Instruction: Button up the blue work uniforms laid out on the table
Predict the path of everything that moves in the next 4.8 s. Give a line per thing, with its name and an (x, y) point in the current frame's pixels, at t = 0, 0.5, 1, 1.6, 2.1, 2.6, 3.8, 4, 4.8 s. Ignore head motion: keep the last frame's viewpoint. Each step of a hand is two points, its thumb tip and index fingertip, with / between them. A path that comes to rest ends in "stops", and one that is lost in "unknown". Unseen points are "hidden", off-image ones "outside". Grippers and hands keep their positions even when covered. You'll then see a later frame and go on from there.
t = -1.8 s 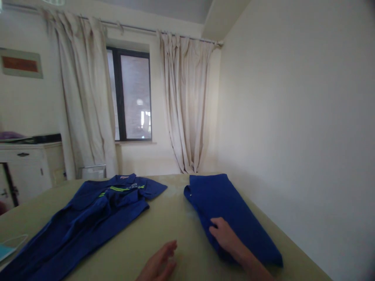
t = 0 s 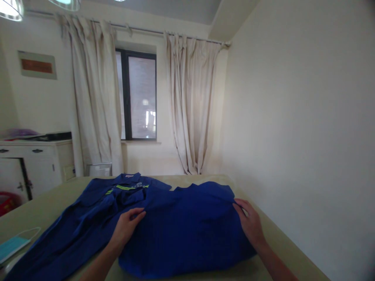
blue work shirt with wide reflective stripe: (190, 230) (188, 233) (186, 236) (184, 224) (185, 247) (183, 258) (186, 220) stops

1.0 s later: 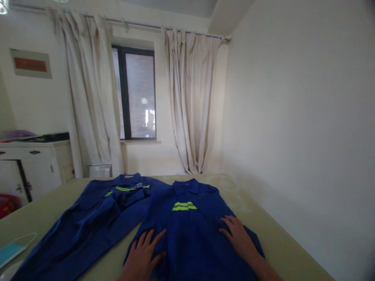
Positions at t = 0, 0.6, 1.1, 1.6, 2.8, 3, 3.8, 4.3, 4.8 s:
blue work shirt with wide reflective stripe: (187, 238) (186, 226) (188, 250) (185, 263) (188, 222) (188, 225) stops
left hand: (161, 250)/(163, 230) (126, 272)/(133, 254) unknown
right hand: (220, 227)/(220, 219) (254, 264)/(250, 253) unknown

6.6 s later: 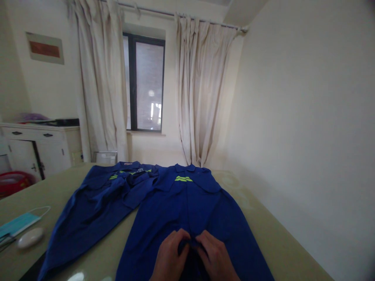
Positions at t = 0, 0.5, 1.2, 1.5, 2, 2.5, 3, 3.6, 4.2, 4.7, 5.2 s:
blue work shirt with wide reflective stripe: (189, 212) (188, 214) (188, 211) (189, 211) (188, 213) (189, 222) (188, 219) stops
left hand: (183, 244)/(190, 241) (186, 246)/(193, 244) (187, 240)/(193, 243) (189, 239)/(193, 243) (184, 238)/(185, 240) (186, 248)/(188, 257) (183, 227)/(187, 219) (184, 235)/(194, 234) (188, 230)/(190, 241) (188, 222)/(189, 232) (188, 224)/(189, 230)
right hand: (198, 246)/(192, 245) (199, 247)/(194, 247) (197, 245)/(193, 245) (197, 244)/(193, 244) (205, 229)/(205, 222) (192, 249)/(195, 243) (189, 237)/(187, 232) (198, 229)/(195, 224) (193, 245)/(192, 236) (193, 233)/(189, 234) (191, 233)/(187, 236)

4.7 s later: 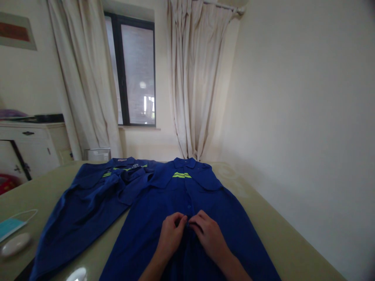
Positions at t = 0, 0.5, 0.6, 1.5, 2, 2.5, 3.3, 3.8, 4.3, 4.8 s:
blue work shirt with wide reflective stripe: (187, 211) (187, 210) (187, 210) (189, 215) (188, 218) (189, 218) (188, 221) (189, 220) stops
left hand: (187, 214)/(188, 222) (186, 215)/(188, 221) (186, 215)/(188, 221) (190, 238)/(194, 241) (185, 215)/(186, 211) (187, 215)/(187, 209) (188, 212)/(187, 209) (187, 211)/(189, 210) (190, 216)/(192, 213) (187, 223)/(189, 226)
right hand: (192, 223)/(188, 224) (190, 223)/(186, 226) (189, 223)/(186, 228) (198, 214)/(192, 215) (200, 219)/(190, 216) (194, 220)/(191, 217) (192, 216)/(189, 219) (195, 215)/(194, 217) (204, 218)/(195, 208) (193, 202)/(190, 200)

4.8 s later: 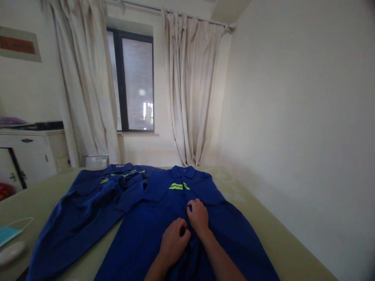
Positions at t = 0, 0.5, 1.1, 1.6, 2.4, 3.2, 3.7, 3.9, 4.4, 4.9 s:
blue work shirt with wide reflective stripe: (187, 226) (187, 222) (186, 224) (184, 223) (185, 223) (185, 223) (185, 228) (184, 232) (184, 249) (187, 243)
left hand: (184, 231)/(186, 234) (182, 205)/(183, 207) (184, 200)/(184, 205) (183, 200)/(183, 205) (181, 200)/(182, 205) (182, 201)/(185, 204) (180, 210)/(186, 206) (180, 214)/(185, 212) (181, 237)/(188, 238) (182, 211)/(181, 212)

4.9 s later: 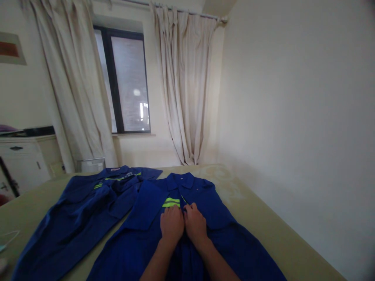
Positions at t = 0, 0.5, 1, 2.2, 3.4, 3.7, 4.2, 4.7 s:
blue work shirt with wide reflective stripe: (185, 244) (184, 241) (184, 242) (183, 242) (182, 236) stops
left hand: (178, 211)/(178, 213) (178, 208)/(179, 210) (177, 205)/(179, 209) (177, 206)/(179, 208) (176, 204)/(179, 203) (179, 190)/(181, 190) stops
right hand: (185, 212)/(183, 211) (184, 210)/(182, 213) (182, 209)/(181, 213) (183, 208)/(181, 212) (185, 195)/(182, 192) (185, 193)/(182, 193) (183, 190)/(181, 190) (183, 191)/(182, 191)

